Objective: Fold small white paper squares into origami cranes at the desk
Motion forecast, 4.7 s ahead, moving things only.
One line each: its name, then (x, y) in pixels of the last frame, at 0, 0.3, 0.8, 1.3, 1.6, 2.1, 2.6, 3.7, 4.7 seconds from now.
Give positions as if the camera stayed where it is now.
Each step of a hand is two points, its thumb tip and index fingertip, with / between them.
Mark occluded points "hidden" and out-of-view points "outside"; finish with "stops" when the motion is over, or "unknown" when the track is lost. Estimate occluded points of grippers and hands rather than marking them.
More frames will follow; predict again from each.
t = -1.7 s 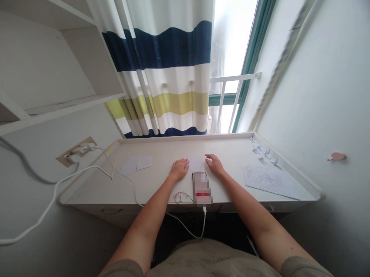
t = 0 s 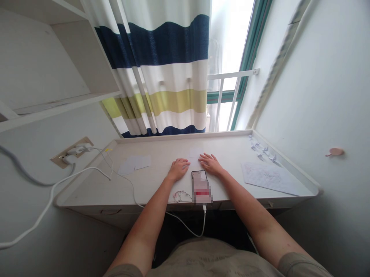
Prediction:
left hand: (188, 167)/(191, 164) (189, 167)/(191, 165) (191, 168)/(190, 164) (188, 164)/(191, 154) (188, 162)/(191, 161) (190, 163)/(190, 164) (191, 164)/(193, 161) stops
right hand: (201, 163)/(197, 160) (200, 163)/(197, 160) (198, 165)/(198, 161) (200, 160)/(200, 161) (199, 163)/(198, 155) (200, 162)/(202, 167) (201, 163)/(199, 163) stops

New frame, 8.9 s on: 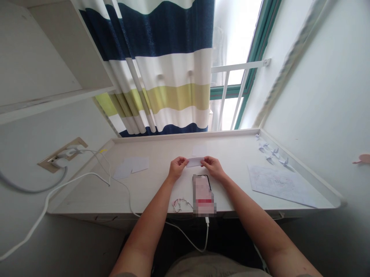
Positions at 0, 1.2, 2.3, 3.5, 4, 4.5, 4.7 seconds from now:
left hand: (189, 160)/(187, 161) (191, 161)/(190, 163) (193, 160)/(194, 165) (194, 157)/(192, 163) (188, 155)/(188, 161) (197, 159)/(196, 163) (199, 161)/(197, 166)
right hand: (200, 161)/(201, 163) (201, 159)/(200, 162) (202, 156)/(201, 160) (199, 160)/(198, 163) (206, 154)/(204, 157) (198, 162)/(200, 165) (198, 162)/(200, 166)

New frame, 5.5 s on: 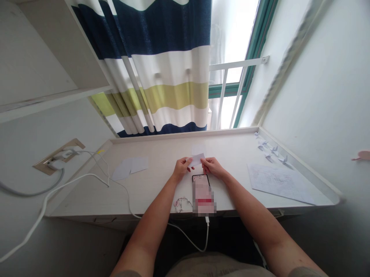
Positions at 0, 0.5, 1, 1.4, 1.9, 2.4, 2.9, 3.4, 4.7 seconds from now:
small white paper square: (197, 160) (202, 154) (200, 156) (200, 157) (196, 159) (197, 163) (196, 163) (196, 165) (198, 166)
left hand: (194, 158)/(194, 161) (201, 163)/(201, 157) (199, 162)/(197, 159) (199, 163)/(195, 157) (194, 159)/(194, 161) (189, 159)/(194, 162) (196, 163)/(192, 159) (198, 166)/(195, 160) (197, 161)/(194, 164)
right hand: (201, 158)/(203, 168) (200, 155)/(201, 158) (199, 158)/(202, 163) (197, 159)/(204, 164) (200, 159)/(202, 159) (203, 157)/(203, 161) (200, 160)/(200, 158) (198, 163)/(199, 164) (199, 158)/(198, 162)

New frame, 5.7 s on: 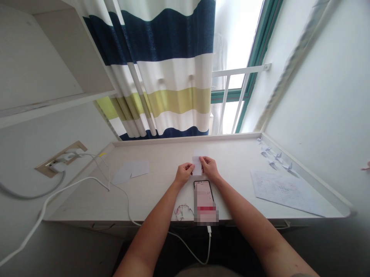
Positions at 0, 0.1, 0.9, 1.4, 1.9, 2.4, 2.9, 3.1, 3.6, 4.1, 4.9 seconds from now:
small white paper square: (197, 165) (195, 165) (193, 160) (192, 160) (197, 163) (194, 160) (191, 159) (193, 160) (196, 161) (190, 163) (196, 165)
left hand: (196, 165)/(195, 169) (195, 164)/(194, 168) (194, 163)/(193, 168) (193, 163)/(192, 167) (198, 167)/(196, 169) (194, 164)/(191, 165) (193, 162)/(193, 168) (194, 163)/(193, 167) (197, 167)/(194, 162) (191, 162)/(191, 161) (192, 164)/(192, 164)
right hand: (199, 157)/(198, 164) (198, 157)/(198, 165) (194, 161)/(197, 168) (194, 162)/(197, 168) (199, 158)/(200, 165) (197, 159)/(200, 166) (195, 163)/(200, 168) (194, 162)/(197, 166) (197, 162)/(195, 166) (191, 167)/(198, 171) (200, 163)/(198, 163)

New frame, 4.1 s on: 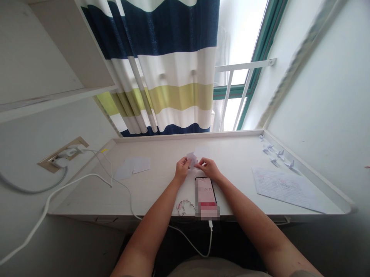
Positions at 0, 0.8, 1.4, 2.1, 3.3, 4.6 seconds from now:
small white paper square: (192, 160) (198, 162) (198, 167) (197, 160) (197, 161) (196, 165)
right hand: (193, 164)/(200, 167) (202, 160)/(200, 160) (197, 164)/(197, 166) (201, 158)/(204, 163) (198, 161)/(201, 168) (203, 158)/(205, 161)

